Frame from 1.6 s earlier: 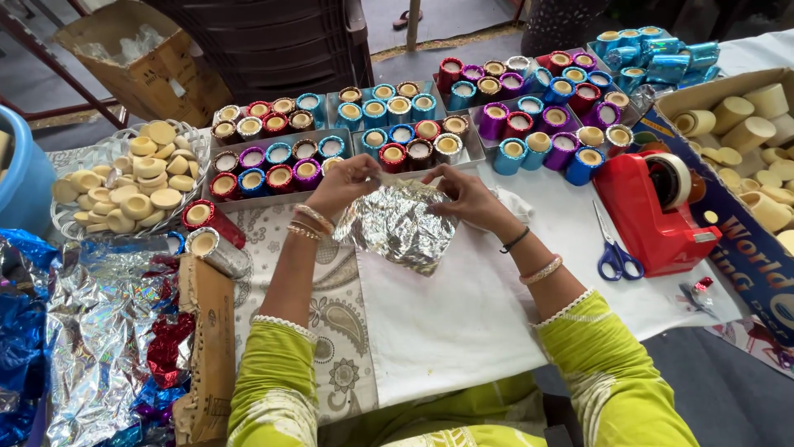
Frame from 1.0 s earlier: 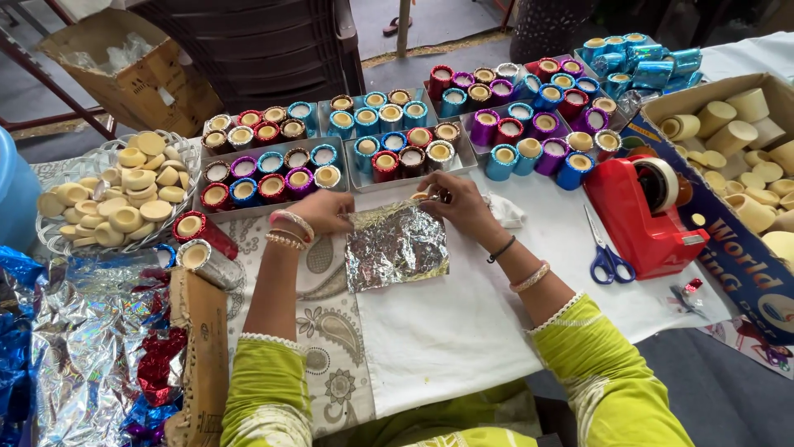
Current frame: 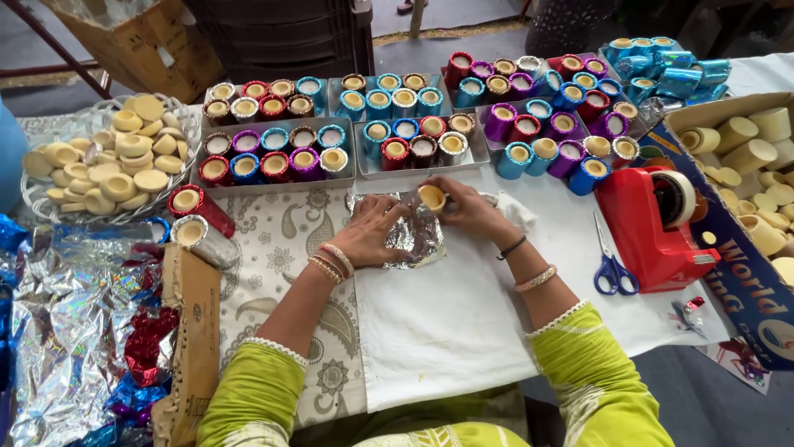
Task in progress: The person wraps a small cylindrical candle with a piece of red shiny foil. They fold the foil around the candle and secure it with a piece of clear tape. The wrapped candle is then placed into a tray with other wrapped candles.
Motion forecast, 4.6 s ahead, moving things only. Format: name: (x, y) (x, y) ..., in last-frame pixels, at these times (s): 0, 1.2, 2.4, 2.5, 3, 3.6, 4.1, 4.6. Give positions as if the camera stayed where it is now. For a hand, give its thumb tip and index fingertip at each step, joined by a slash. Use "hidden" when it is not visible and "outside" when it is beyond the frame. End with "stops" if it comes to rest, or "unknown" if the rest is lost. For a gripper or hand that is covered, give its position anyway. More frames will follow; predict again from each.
red and silver foil sheet: (409, 231) (398, 244) (401, 235) (400, 235) (398, 227) (412, 230) (417, 228) (418, 227)
small cream cylindrical candle: (432, 197) (395, 222) (402, 218) (400, 218) (399, 214) (410, 214) stops
left hand: (406, 261)/(408, 215) (404, 247)/(397, 203) (404, 238)/(403, 193) (402, 236)/(400, 194) (393, 220)/(384, 183) (398, 218)/(401, 207) stops
right hand: (429, 220)/(422, 183) (413, 210)/(411, 203) (410, 210)/(415, 187) (407, 213)/(408, 190) (411, 216)/(406, 191) (426, 221)/(426, 197) (439, 218)/(437, 212) (439, 211)/(433, 194)

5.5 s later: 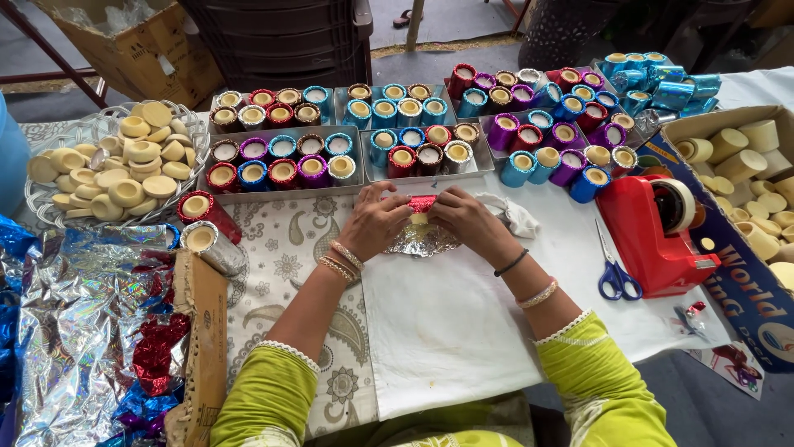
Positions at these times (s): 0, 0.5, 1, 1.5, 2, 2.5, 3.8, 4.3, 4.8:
red and silver foil sheet: (422, 227) (423, 225) (424, 222) (422, 209) (423, 212) (421, 213) (427, 212) (428, 210) (414, 212)
left hand: (408, 221)/(409, 212) (409, 223)/(411, 211) (412, 224)/(411, 214) (418, 239)/(406, 218) (412, 213)/(410, 205) (410, 208)/(409, 202) (404, 214)/(420, 203) (402, 213)/(419, 202) (404, 203)/(411, 196)
right hand: (434, 224)/(431, 214) (437, 227)/(430, 215) (446, 248)/(432, 240) (440, 218)/(436, 208) (436, 210)/(434, 201) (431, 208)/(443, 205) (446, 192)/(451, 189) (456, 191)/(452, 182) (424, 207)/(424, 199)

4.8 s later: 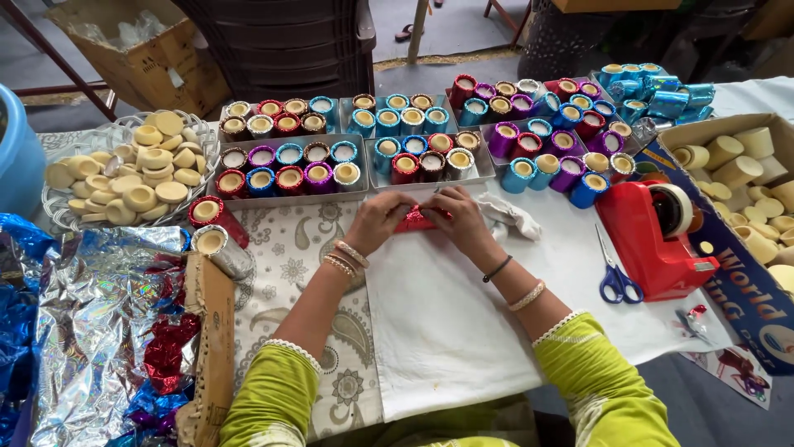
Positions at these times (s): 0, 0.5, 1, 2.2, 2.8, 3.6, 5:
red and silver foil sheet: (416, 219) (411, 215) (423, 216) (430, 214) stops
piece of clear tape: hidden hidden hidden hidden hidden (697, 247) (591, 234)
left hand: (406, 210)/(412, 203) (400, 229)/(388, 199) (416, 210)/(417, 202) (408, 215)/(422, 204) stops
right hand: (425, 213)/(425, 206) (425, 210)/(424, 202) (426, 206)/(429, 197) (641, 242)/(644, 241) (710, 274)/(716, 269) (707, 250)/(726, 244) (595, 232)/(595, 225)

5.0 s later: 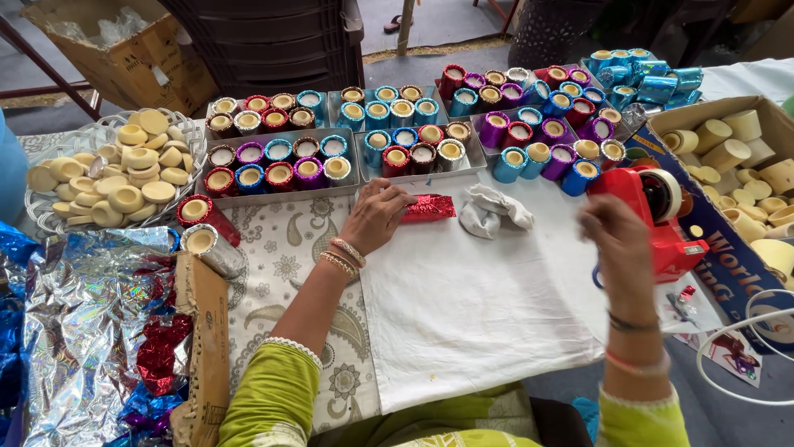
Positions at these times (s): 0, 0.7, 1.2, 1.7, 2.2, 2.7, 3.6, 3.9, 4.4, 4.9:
piece of clear tape: (581, 220) (413, 189) (410, 186) (409, 184) (416, 185) hidden hidden hidden hidden hidden
left hand: (401, 210)/(413, 201) (404, 212)/(414, 201) (404, 213)/(408, 195) (404, 210)/(417, 196) (403, 210)/(415, 198) (414, 224)/(411, 182) (415, 207)/(401, 170) (414, 202)/(408, 184) (417, 189)/(411, 182) (414, 188)/(415, 176)
right hand: (584, 217)/(584, 211) (421, 194)/(423, 195) (419, 198)/(420, 191) (420, 195)/(419, 189) (429, 180)/(430, 174) (443, 186)/(450, 191) (424, 212)/(421, 173) (426, 214)/(418, 179) stops

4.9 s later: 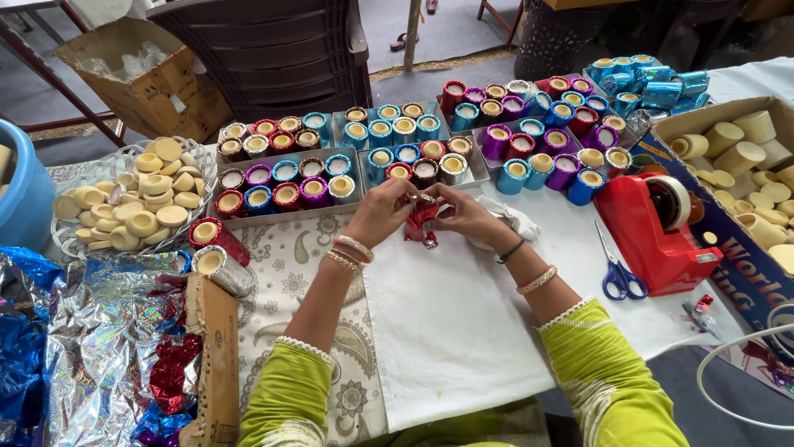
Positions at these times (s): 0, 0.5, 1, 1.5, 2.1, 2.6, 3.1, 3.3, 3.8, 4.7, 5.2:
left hand: (413, 206)/(414, 194) (418, 216)/(410, 192) (415, 211)/(409, 192) (428, 222)/(417, 190) (422, 208)/(415, 189) (426, 212)/(424, 203) (425, 210)/(412, 178) (423, 206)/(417, 179) (423, 201)/(415, 179) (417, 206)/(414, 180) (415, 211)/(423, 185)
right hand: (426, 229)/(420, 199) (421, 223)/(425, 203) (430, 207)/(427, 192) (429, 212)/(426, 201) (430, 217)/(431, 185) (429, 221)/(431, 188) (427, 220)/(433, 193) (431, 214)/(431, 193) (427, 211)/(433, 193) (428, 206)/(432, 185) (431, 201)/(436, 185)

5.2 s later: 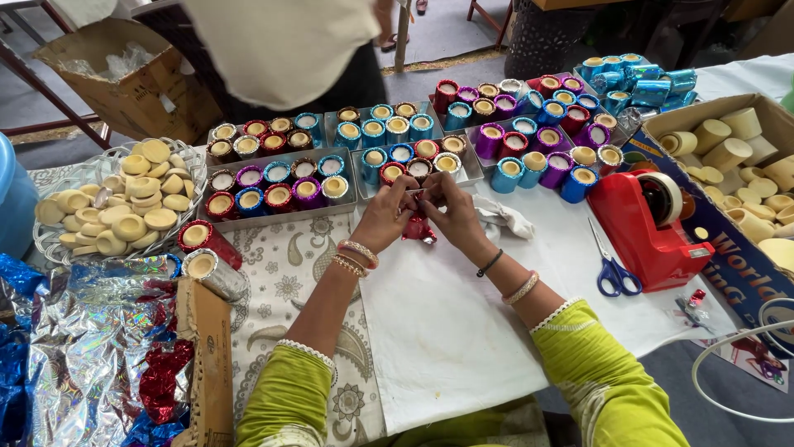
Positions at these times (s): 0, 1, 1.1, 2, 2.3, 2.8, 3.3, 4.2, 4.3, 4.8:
right hand: (424, 202)/(428, 185) (430, 210)/(419, 190) (431, 208)/(421, 190) (436, 194)/(433, 177) (422, 206)/(421, 188) (417, 208)/(411, 196) (424, 213)/(422, 204) stops

